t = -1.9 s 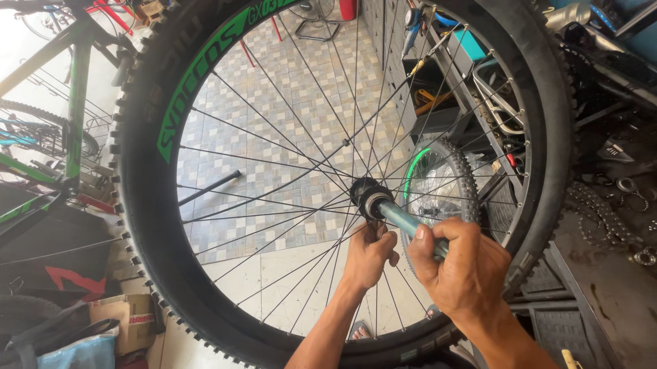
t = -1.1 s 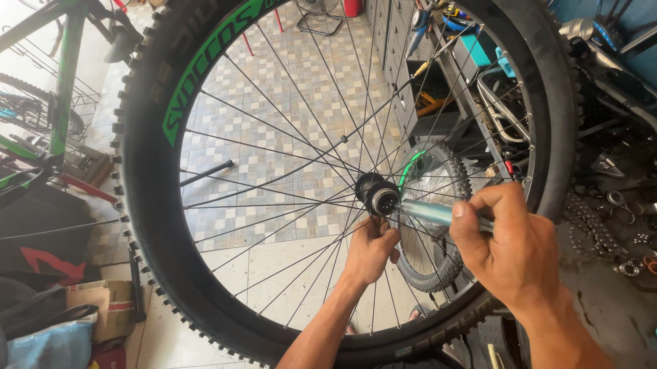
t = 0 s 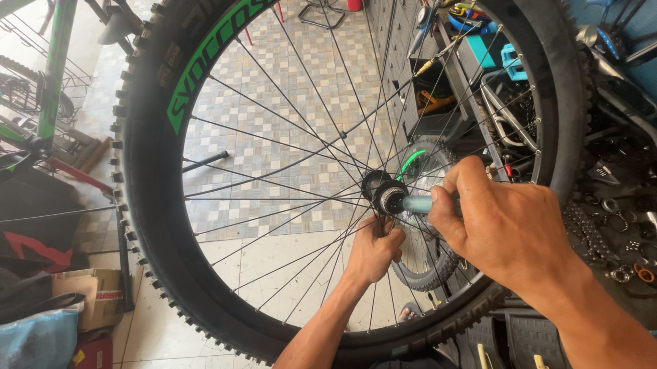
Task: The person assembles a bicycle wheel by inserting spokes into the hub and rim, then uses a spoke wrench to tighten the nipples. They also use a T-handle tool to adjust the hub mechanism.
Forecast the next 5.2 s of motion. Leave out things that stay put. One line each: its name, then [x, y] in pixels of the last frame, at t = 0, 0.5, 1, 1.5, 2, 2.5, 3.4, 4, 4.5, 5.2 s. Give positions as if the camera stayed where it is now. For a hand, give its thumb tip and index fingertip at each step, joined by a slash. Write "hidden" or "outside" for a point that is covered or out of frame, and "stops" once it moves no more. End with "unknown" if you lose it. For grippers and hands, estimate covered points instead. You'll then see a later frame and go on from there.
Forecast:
black bicycle wheel with knobby tire and green rim decals: [384, 192] [368, 193] [389, 186] [426, 195] [404, 198] [400, 202] [406, 198] [358, 167] [374, 170] [385, 175]
teal metal tube tool (grease gun): [431, 206] [649, 209] [624, 366] [628, 368] outside stops
left hand: [399, 231]/[396, 232] [385, 231]/[381, 234] [403, 225]/[399, 228] [434, 238]/[431, 238] [417, 236]/[409, 239] [412, 243]/[407, 244] [415, 240]/[412, 238] [375, 193]/[380, 202] [368, 210]/[370, 218] [362, 248]/[393, 256]
right hand: [433, 192]/[457, 187] outside [635, 366]/outside [494, 247]/[470, 213] [421, 273]/[423, 217] [411, 268]/[414, 218] [422, 279]/[430, 218] [640, 281]/[637, 237] [430, 214]/[431, 187] [406, 229]/[415, 222]

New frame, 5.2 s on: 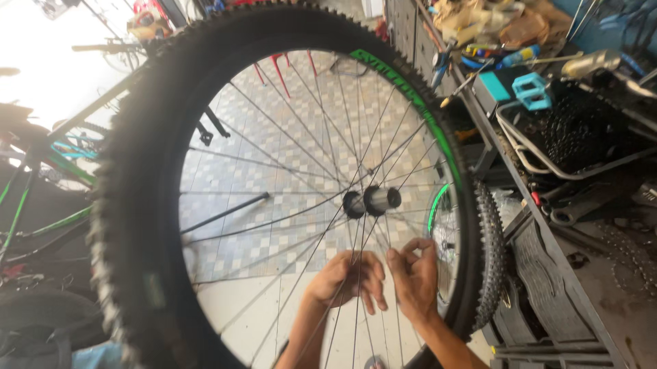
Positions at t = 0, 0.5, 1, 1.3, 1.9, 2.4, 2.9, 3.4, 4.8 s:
black bicycle wheel with knobby tire and green rim decals: [368, 202] [402, 188] [402, 190] [391, 205] [415, 217] [423, 216] [430, 216] [430, 213] [423, 224]
left hand: [342, 267]/[377, 277] [329, 299]/[325, 286] [414, 234]/[412, 219] [404, 227]/[417, 220] [440, 236]/[437, 225] [448, 237]/[445, 225] [451, 239]/[441, 231] [447, 238]/[442, 228] [447, 247]/[445, 234]
right hand: [392, 252]/[403, 246] [414, 233]/[437, 230] [425, 240]/[452, 238] [448, 252]/[470, 238] outside outside outside [463, 232]/[469, 218] outside

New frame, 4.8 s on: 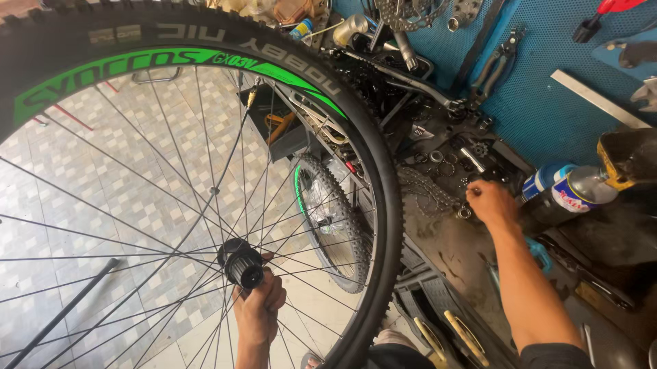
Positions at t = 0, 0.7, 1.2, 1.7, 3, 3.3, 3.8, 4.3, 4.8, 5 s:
black bicycle wheel with knobby tire and green rim decals: [240, 261] [262, 251] [254, 255] [248, 258] [233, 260] [238, 255] [255, 244] [272, 237] [282, 235] [287, 235]
left hand: [269, 275]/[268, 256] [288, 265]/[285, 267] [278, 273]/[272, 266] [273, 281]/[265, 272] [258, 279]/[259, 264] [265, 268]/[265, 251] [283, 257]/[282, 242] [298, 251]/[296, 245] [306, 245]/[300, 245] [310, 248]/[301, 251]
right hand: [463, 188]/[464, 183] [446, 179]/[456, 172] [270, 289]/[270, 277] [253, 301]/[251, 289] [253, 316]/[236, 278] [432, 169]/[433, 156] [457, 181]/[462, 175] [453, 185]/[457, 179] [431, 160]/[437, 156] [327, 254]/[327, 241]

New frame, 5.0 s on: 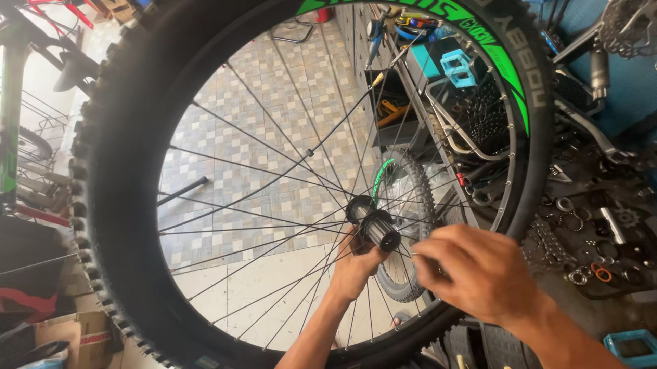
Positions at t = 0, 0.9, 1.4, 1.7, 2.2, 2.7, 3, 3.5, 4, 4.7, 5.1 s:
black bicycle wheel with knobby tire and green rim decals: [371, 220] [367, 219] [366, 217] [363, 215] [360, 213] [332, 200] [330, 196] [376, 234] [361, 248] [342, 247] [336, 245]
left hand: [389, 244]/[377, 242] [385, 244]/[373, 239] [382, 244]/[374, 234] [381, 241]/[375, 235] [375, 238]/[371, 231] [364, 232]/[333, 234] [341, 229]/[312, 222] [365, 264]/[327, 239] [346, 275]/[313, 256] [329, 276]/[293, 262] [324, 275]/[291, 264]
right hand: [417, 258]/[424, 246] [405, 274]/[398, 248] [392, 266]/[388, 238] [400, 265]/[390, 235] [392, 265]/[379, 232] [621, 218]/[630, 201] [632, 238]/[638, 236] [594, 231]/[604, 231] [585, 225]/[598, 224] [443, 244]/[451, 237] [349, 271]/[351, 265]

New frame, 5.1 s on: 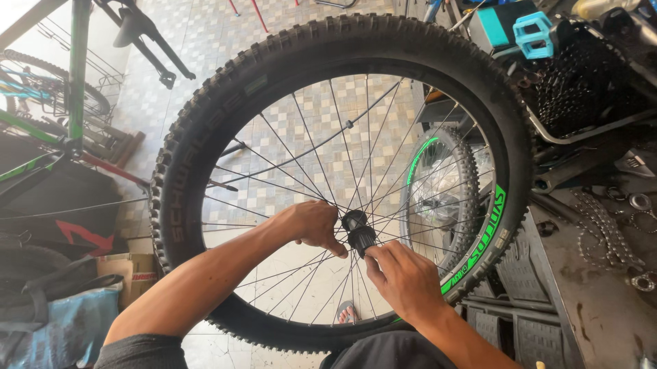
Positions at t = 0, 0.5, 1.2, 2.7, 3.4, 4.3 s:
black bicycle wheel with knobby tire and green rim decals: [358, 230] [355, 229] [333, 213] [341, 209] [350, 204] [341, 210]
left hand: [343, 259]/[310, 243] [342, 258]/[310, 244] [306, 236]/[288, 208] [359, 251]/[347, 236] [370, 244]/[362, 227] [354, 253]/[340, 237]
right hand: [369, 259]/[372, 253] [363, 275]/[365, 254] [393, 208]/[412, 209] outside outside [356, 239]/[360, 230]

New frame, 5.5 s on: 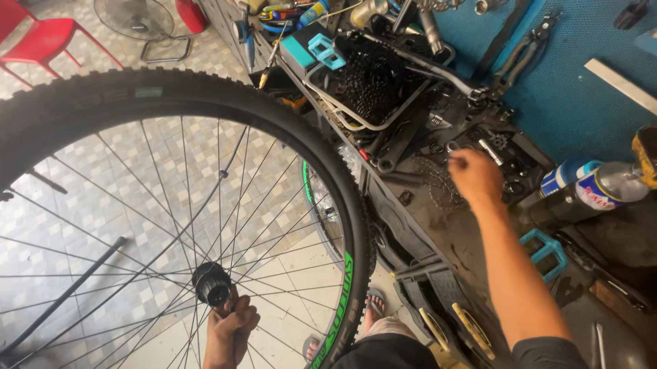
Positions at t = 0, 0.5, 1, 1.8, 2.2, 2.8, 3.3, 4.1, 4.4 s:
black bicycle wheel with knobby tire and green rim decals: [211, 283] [237, 263] [237, 266] [229, 276] [230, 277] [247, 259] [257, 256] [250, 266] [244, 270]
left hand: [247, 314]/[232, 305] [270, 292]/[252, 287] [265, 302]/[249, 289] [256, 310]/[244, 297] [258, 309]/[242, 301] [276, 292]/[258, 286] [286, 290]/[270, 279] [272, 303]/[260, 294] [268, 306]/[254, 298]
right hand: [443, 158]/[446, 150] [481, 176]/[488, 174] unknown

